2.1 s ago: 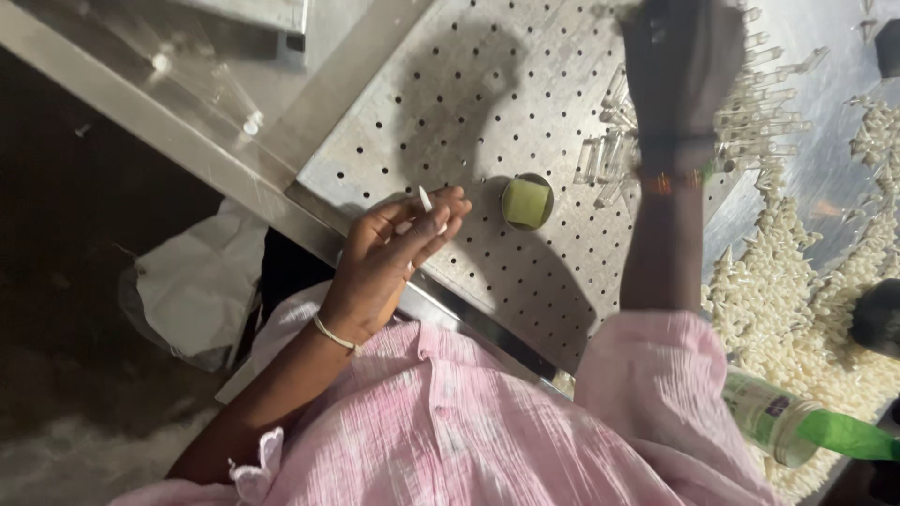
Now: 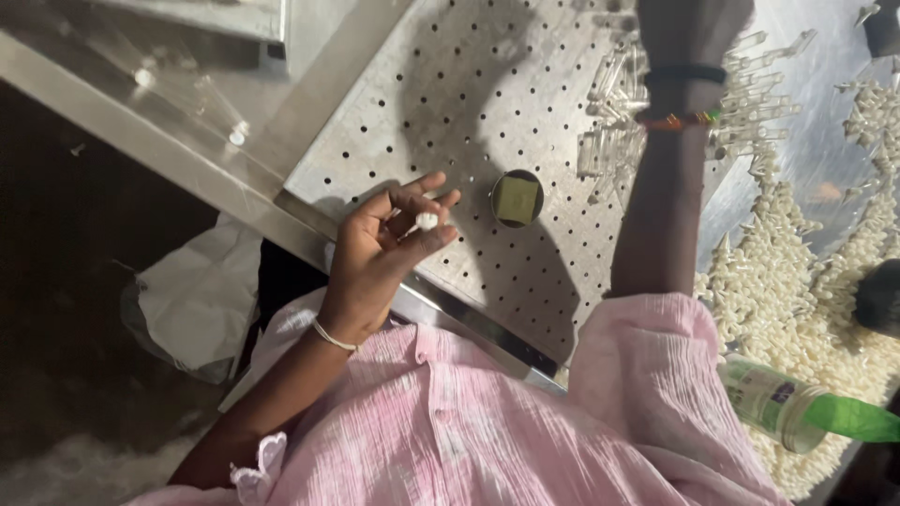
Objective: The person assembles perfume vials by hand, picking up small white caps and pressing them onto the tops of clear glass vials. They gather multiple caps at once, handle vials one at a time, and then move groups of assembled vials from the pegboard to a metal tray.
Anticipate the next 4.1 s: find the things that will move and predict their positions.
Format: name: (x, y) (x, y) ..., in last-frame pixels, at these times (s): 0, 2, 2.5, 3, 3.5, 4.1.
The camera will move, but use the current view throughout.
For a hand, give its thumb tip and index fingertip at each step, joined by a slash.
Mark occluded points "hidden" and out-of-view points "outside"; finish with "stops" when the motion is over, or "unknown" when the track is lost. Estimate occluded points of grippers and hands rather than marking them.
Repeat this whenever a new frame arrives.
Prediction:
bunch of small white caps: hidden hidden hidden (691, 318) (562, 312) (425, 279)
clear glass vial: hidden hidden hidden hidden (684, 283) (560, 220)
left hand: (447, 235)/(431, 203) (436, 231)/(444, 220) (464, 264)/(470, 253) (605, 307)/(607, 305) (575, 281)/(584, 295) (430, 236)/(448, 237)

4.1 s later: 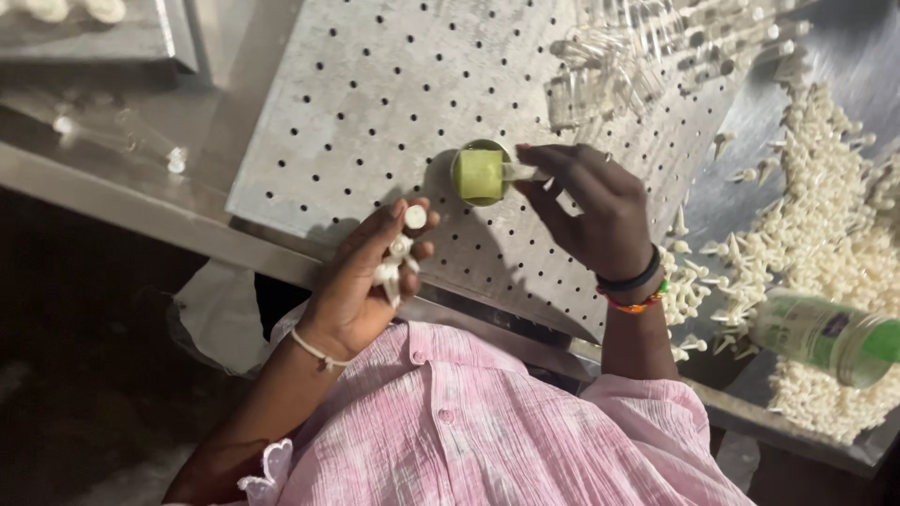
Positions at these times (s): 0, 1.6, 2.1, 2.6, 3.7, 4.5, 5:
bunch of small white caps: (398, 256) (356, 237) (390, 242) (388, 285) (368, 200) (386, 279) (389, 290)
clear glass vial: hidden hidden (555, 61) (507, 175) hidden hidden hidden
small white cap: hidden hidden (405, 186) (435, 204) hidden hidden hidden
clear glass vial: hidden hidden hidden hidden hidden (515, 160) (461, 201)
small white cap: hidden hidden hidden hidden (385, 181) (422, 192) (437, 206)
left hand: (393, 212)/(417, 209) (365, 209)/(378, 183) (391, 200)/(411, 174) (412, 216)/(427, 198) (388, 195)/(403, 175) (405, 204)/(416, 187) (413, 218)/(425, 205)

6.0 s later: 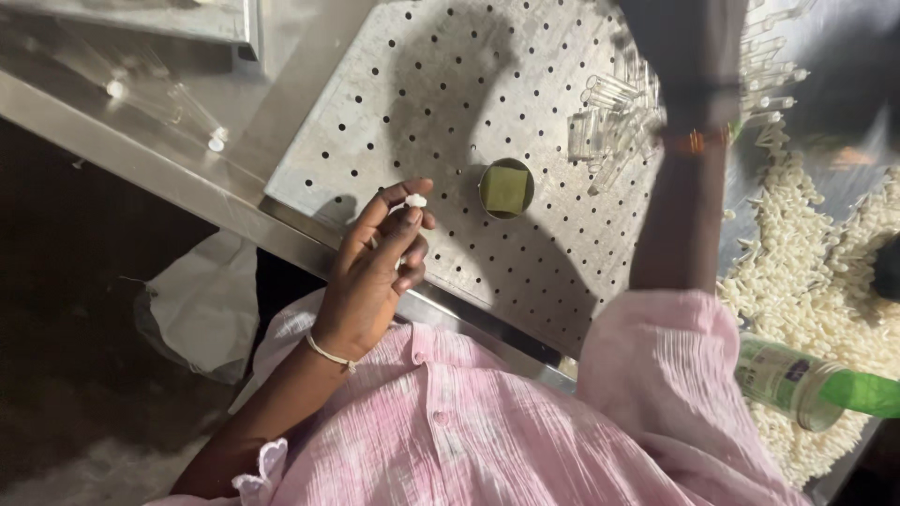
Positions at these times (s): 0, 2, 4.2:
bunch of small white caps: (415, 205) (426, 230) (424, 222)
left hand: (414, 218)/(428, 193) (440, 230)/(426, 194) (431, 224)/(430, 186)

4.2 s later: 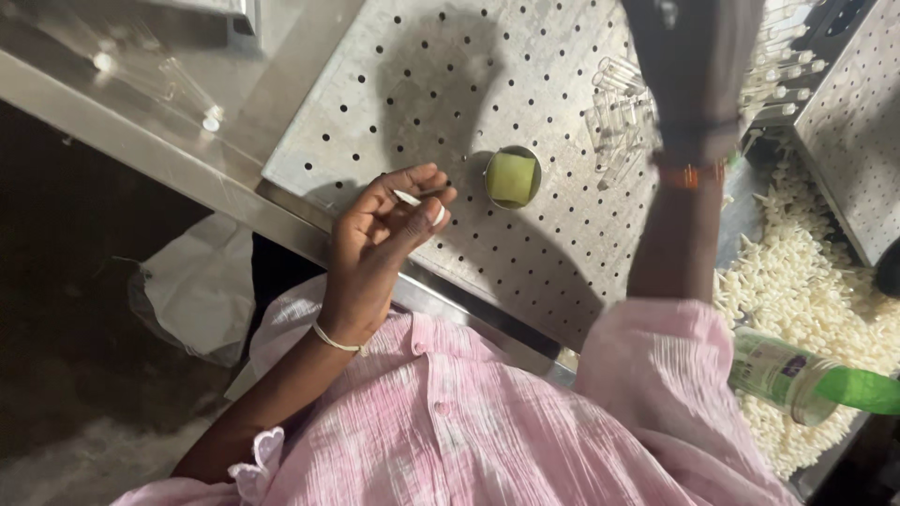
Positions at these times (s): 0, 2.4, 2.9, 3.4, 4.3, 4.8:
bunch of small white caps: hidden hidden (688, 357) (617, 272) (458, 221) (489, 248)
clear glass vial: hidden hidden hidden (728, 277) (569, 195) (575, 214)
small white cap: hidden hidden hidden hidden (454, 163) (516, 231)
left hand: (431, 210)/(430, 171) (729, 489)/(743, 455) (720, 371)/(721, 351) (629, 268)/(631, 274) (458, 201)/(481, 211) (501, 257)/(498, 256)

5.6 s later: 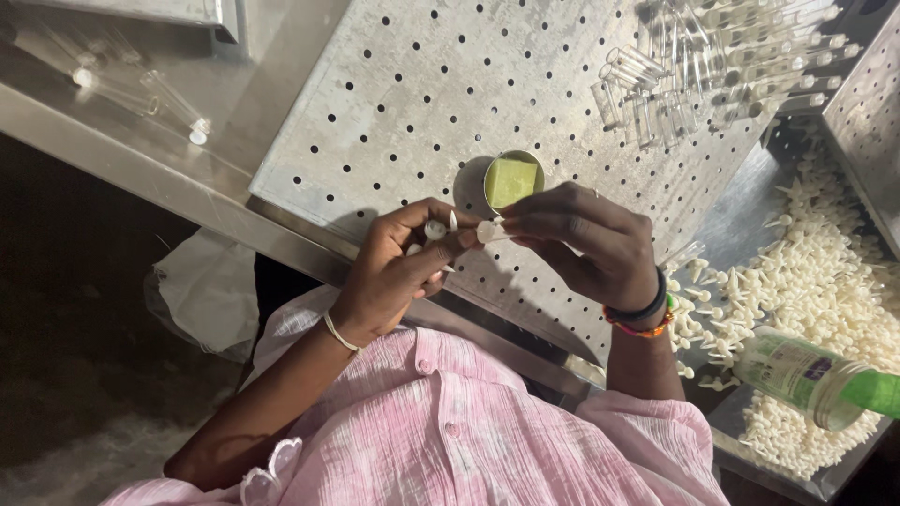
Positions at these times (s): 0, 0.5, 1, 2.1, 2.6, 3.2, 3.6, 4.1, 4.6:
bunch of small white caps: (433, 231) (410, 200) (401, 233) (422, 233) (401, 240) (399, 225) (398, 223) (435, 238) (447, 250)
clear glass vial: (512, 231) outside hidden hidden hidden hidden hidden hidden hidden
clear glass vial: hidden hidden hidden (509, 217) (487, 207) hidden hidden hidden hidden
small white cap: hidden hidden (418, 202) (486, 218) (465, 212) hidden hidden hidden hidden
clear glass vial: hidden hidden hidden hidden hidden hidden hidden (587, 150) (533, 194)
small white cap: hidden hidden hidden hidden hidden hidden (396, 189) (454, 190) (482, 209)
left hand: (467, 238)/(472, 232) (423, 190)/(432, 182) (398, 196)/(416, 196) (464, 231)/(475, 216) (443, 225)/(455, 216) (401, 199)/(403, 173) (399, 210)/(410, 182) (441, 206)/(458, 181) (457, 222)/(469, 204)
right hand: (519, 239)/(516, 223) (551, 19)/outside outside/(663, 10) (517, 224)/(515, 214) (509, 197)/(491, 195) unknown

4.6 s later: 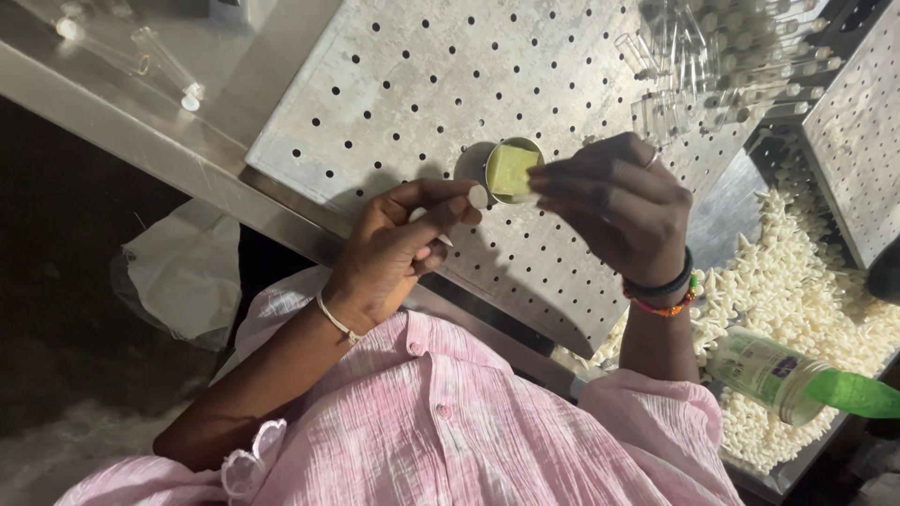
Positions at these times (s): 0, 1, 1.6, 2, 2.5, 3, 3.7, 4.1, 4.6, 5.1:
bunch of small white caps: (442, 238) (397, 191) hidden hidden hidden hidden hidden hidden hidden hidden
clear glass vial: hidden hidden (555, 181) (562, 186) (516, 147) hidden hidden hidden hidden hidden
small white cap: hidden hidden (465, 183) (479, 196) hidden hidden hidden hidden hidden hidden
small white cap: hidden hidden hidden hidden (400, 216) (428, 197) (464, 179) (479, 196) hidden hidden
clear glass vial: hidden hidden hidden hidden hidden hidden (528, 179) (502, 201) hidden hidden
left hand: (453, 209)/(465, 192) (403, 192)/(408, 173) (454, 193)/(465, 167) (456, 208)/(470, 190) (442, 185)/(437, 147) (428, 189)/(419, 130) (444, 191)/(458, 174) (454, 212)/(468, 199) (430, 196)/(418, 153) (459, 250)/(460, 231)

